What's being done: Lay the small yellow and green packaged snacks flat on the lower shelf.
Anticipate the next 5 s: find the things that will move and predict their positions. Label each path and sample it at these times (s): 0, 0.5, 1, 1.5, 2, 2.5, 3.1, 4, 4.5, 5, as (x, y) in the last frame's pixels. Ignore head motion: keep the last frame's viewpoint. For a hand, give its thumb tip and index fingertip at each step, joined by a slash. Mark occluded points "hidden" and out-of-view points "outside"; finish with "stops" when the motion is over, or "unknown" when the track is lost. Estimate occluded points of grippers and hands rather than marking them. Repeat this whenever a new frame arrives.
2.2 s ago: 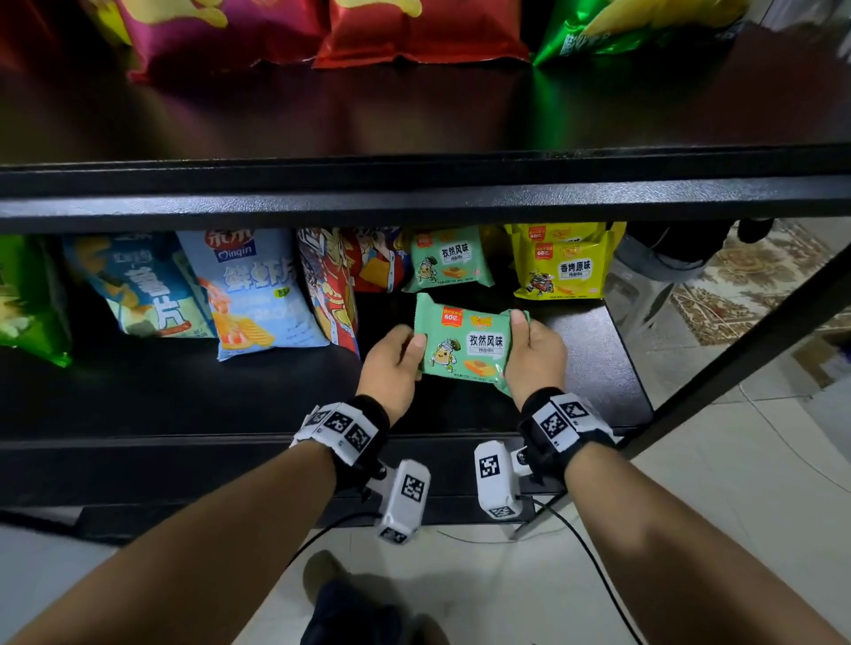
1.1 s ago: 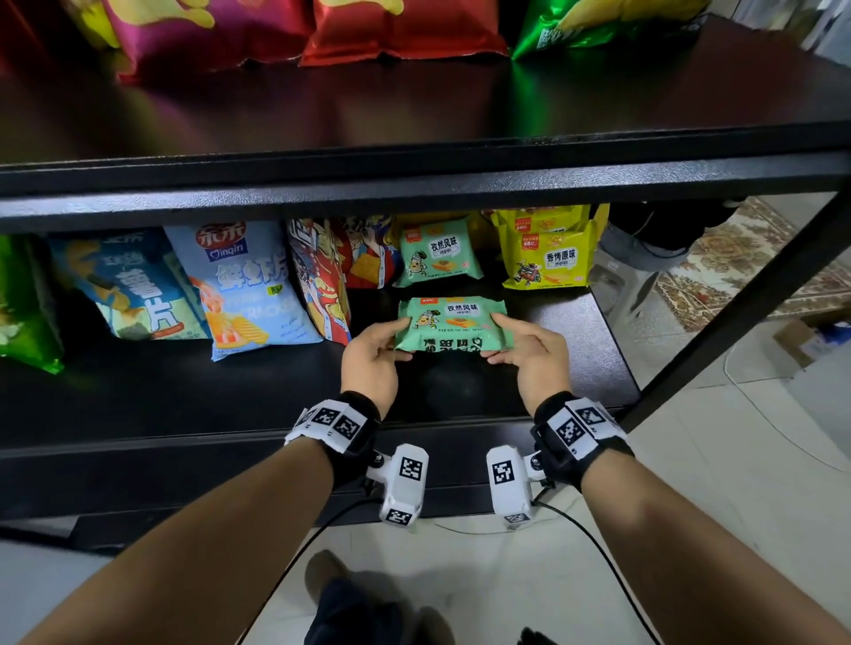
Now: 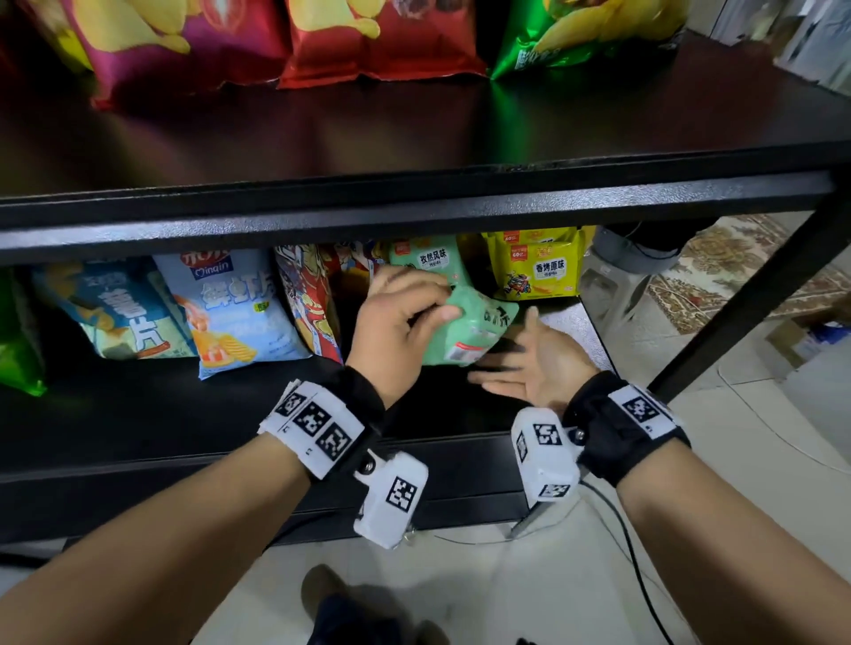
small mint-green snack pack: (465, 326) (479, 337) (429, 346) (463, 345) (526, 339) (536, 337) (538, 331) (546, 333) stops
small mint-green snack pack: (428, 257) (428, 257) (428, 257) (428, 257) (428, 257) (431, 263) (424, 293) (418, 369) (413, 364) (424, 363)
left hand: (453, 306)/(444, 309) (417, 367)/(441, 354) (447, 351)/(446, 322) (498, 412)/(468, 308) (418, 335)/(407, 299) (436, 277)/(405, 285) (422, 300)/(403, 295) (373, 343)/(387, 348) (366, 337)/(377, 351) (373, 362)/(385, 369)
right hand: (522, 306)/(483, 331) (502, 336)/(486, 314) (481, 359)/(452, 328) (427, 391)/(440, 314) (519, 325)/(530, 322) (545, 332)/(591, 323) (557, 331)/(581, 320) (437, 347)/(443, 350) (469, 339)/(462, 364) (477, 340)/(474, 362)

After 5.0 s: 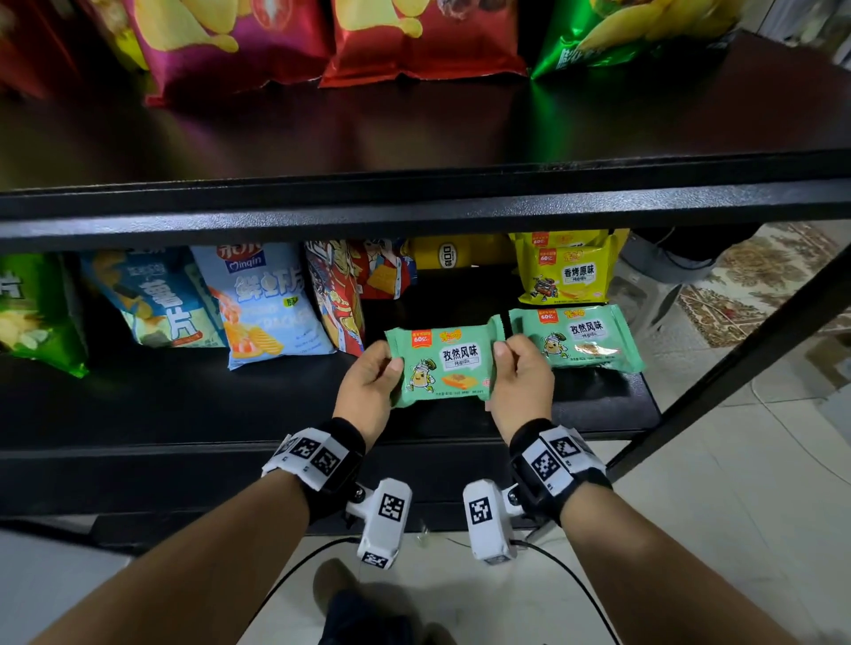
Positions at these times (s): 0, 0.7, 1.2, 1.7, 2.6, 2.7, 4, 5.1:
small mint-green snack pack: (574, 338) (574, 338) (574, 338) (574, 338) (574, 338) (574, 338) (574, 338) (540, 343)
small mint-green snack pack: (447, 363) (444, 361) (441, 359) (451, 365) (481, 359) (475, 360) (477, 368) (473, 267)
left hand: (396, 359)/(407, 368) (389, 366)/(404, 352) (400, 375)/(398, 347) (402, 334)/(418, 345) (414, 377)/(420, 381) (414, 378)/(414, 386) (473, 348)/(456, 326) (455, 272)/(435, 267)
right hand: (501, 342)/(498, 364) (499, 354)/(491, 332) (481, 376)/(470, 348) (499, 337)/(511, 375) (524, 337)/(499, 333) (519, 330)/(484, 330) (484, 375)/(486, 352) (548, 358)/(564, 334)

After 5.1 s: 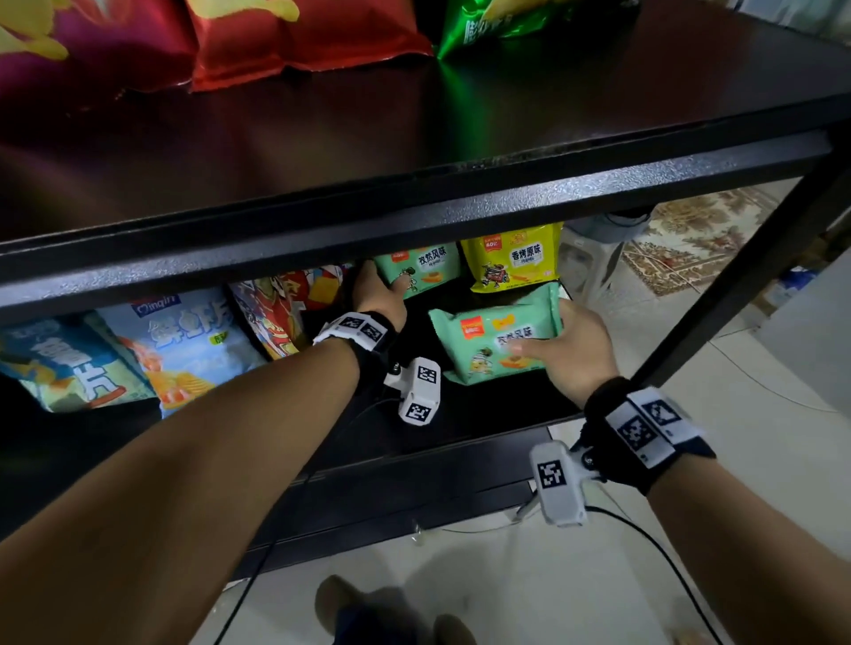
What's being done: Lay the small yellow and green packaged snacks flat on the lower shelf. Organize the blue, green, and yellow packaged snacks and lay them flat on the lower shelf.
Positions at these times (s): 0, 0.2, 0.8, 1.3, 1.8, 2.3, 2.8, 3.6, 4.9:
small mint-green snack pack: (499, 338) (471, 329) (421, 285) (427, 291) stops
red rice-crisp snack bag: (270, 317) (270, 317) (270, 317) (266, 325) (326, 329) (356, 347) (355, 347) (165, 376) (118, 394)
dark blue rice-crisp snack bag: (316, 287) (316, 287) (316, 287) hidden hidden hidden hidden (296, 289) (328, 342)
left hand: (401, 272)/(380, 269) (405, 268)/(389, 271) (355, 330)/(379, 290) (249, 403)/(245, 358) (295, 375)/(225, 330) (320, 353)/(290, 317) (344, 412)/(333, 368) (223, 433)/(176, 412) (214, 454)/(178, 429)
right hand: (509, 350)/(522, 322) (485, 340)/(495, 318) (448, 286)/(479, 245) (274, 358)/(294, 279) (340, 297)/(350, 329) (371, 360)/(369, 320) (379, 356)/(378, 339) (327, 287)/(346, 262) (355, 303)/(404, 346)

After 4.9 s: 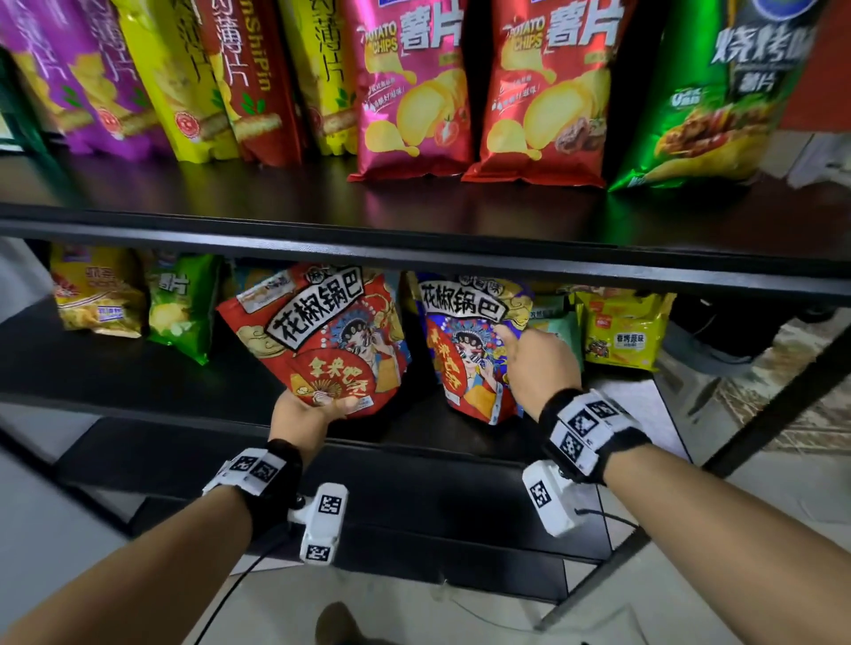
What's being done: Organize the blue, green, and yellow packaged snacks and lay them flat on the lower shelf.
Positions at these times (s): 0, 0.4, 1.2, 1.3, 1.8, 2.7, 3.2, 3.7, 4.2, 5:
red rice-crisp snack bag: (323, 338) (271, 356) outside outside outside outside hidden hidden hidden hidden
dark blue rice-crisp snack bag: (472, 343) (457, 357) (269, 291) (247, 286) (231, 243) (329, 346) (420, 391) (442, 371) (452, 364) (479, 374)
left hand: (356, 403)/(338, 378) (280, 430)/(265, 397) outside outside outside (272, 344)/(276, 294) (408, 340)/(402, 347) (426, 383)/(423, 373) (438, 354)/(440, 343) (463, 354)/(453, 335)
right hand: (496, 325)/(521, 365) (489, 335)/(531, 375) (319, 262)/(373, 315) (295, 254)/(353, 308) (282, 214)/(317, 283) (384, 303)/(420, 356) (448, 344)/(441, 355) (460, 364)/(451, 372) (472, 351)/(470, 349) (500, 378)/(484, 368)

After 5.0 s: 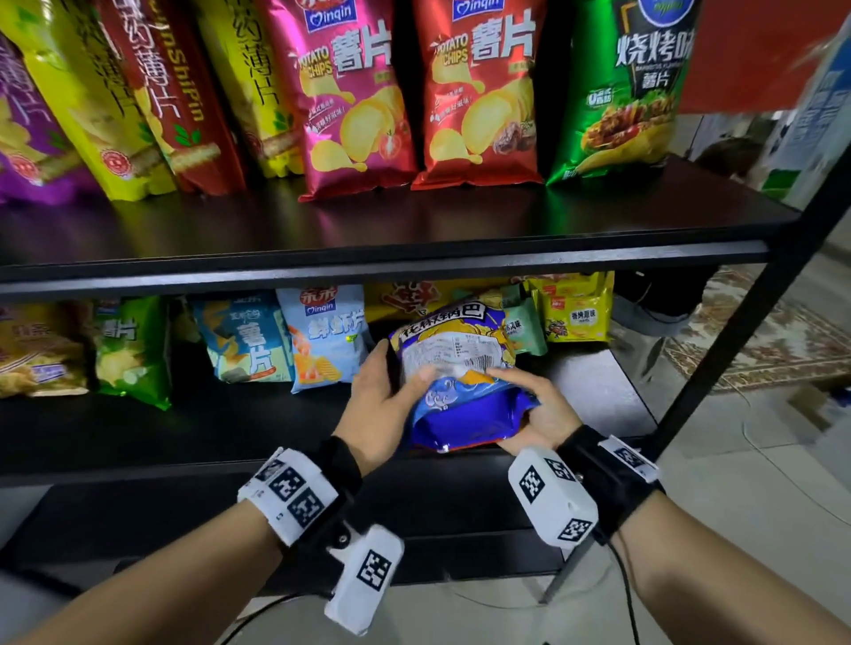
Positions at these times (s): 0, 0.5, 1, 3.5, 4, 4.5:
small mint-green snack pack: (524, 326) (524, 326) (524, 326) (524, 326) (459, 335) (495, 341)
dark blue rice-crisp snack bag: (456, 372) (464, 368) (453, 336) (424, 329) (422, 311) (422, 311)
light blue shrimp chip bag: (326, 335) (326, 335) (326, 335) (348, 353) (337, 353) (356, 354)
left hand: (439, 356)/(425, 339) (436, 418)/(414, 340) (504, 399)/(424, 317) (362, 339)/(305, 315) (356, 348)/(300, 322) (370, 349)/(315, 322)
right hand: (476, 373)/(458, 366) (478, 363)/(453, 355) (454, 353)/(435, 342) (442, 298)/(445, 311) (417, 290)/(399, 289) (471, 325)/(479, 322)

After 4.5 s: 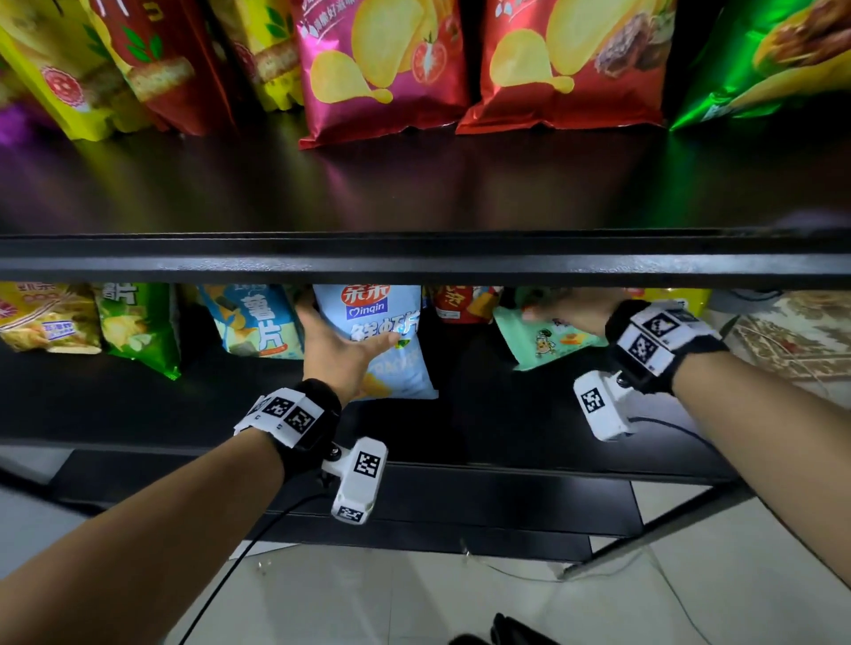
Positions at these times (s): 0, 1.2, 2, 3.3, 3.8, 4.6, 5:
small mint-green snack pack: (548, 335) (570, 313) (562, 323) stops
light blue shrimp chip bag: (376, 339) (403, 343) (352, 419) (235, 441) (261, 418) (340, 382) (344, 377)
left hand: (394, 335)/(331, 297) (421, 351)/(359, 294) (322, 320)/(346, 342) (211, 438)/(256, 405) (248, 353)/(309, 345) (351, 402)/(352, 342) (357, 351)/(355, 315)
right hand: (519, 313)/(530, 311) (493, 322)/(524, 282) (393, 307)/(409, 361) (315, 386)/(362, 335) (273, 348)/(283, 358) (390, 342)/(357, 342) (351, 384)/(360, 341)

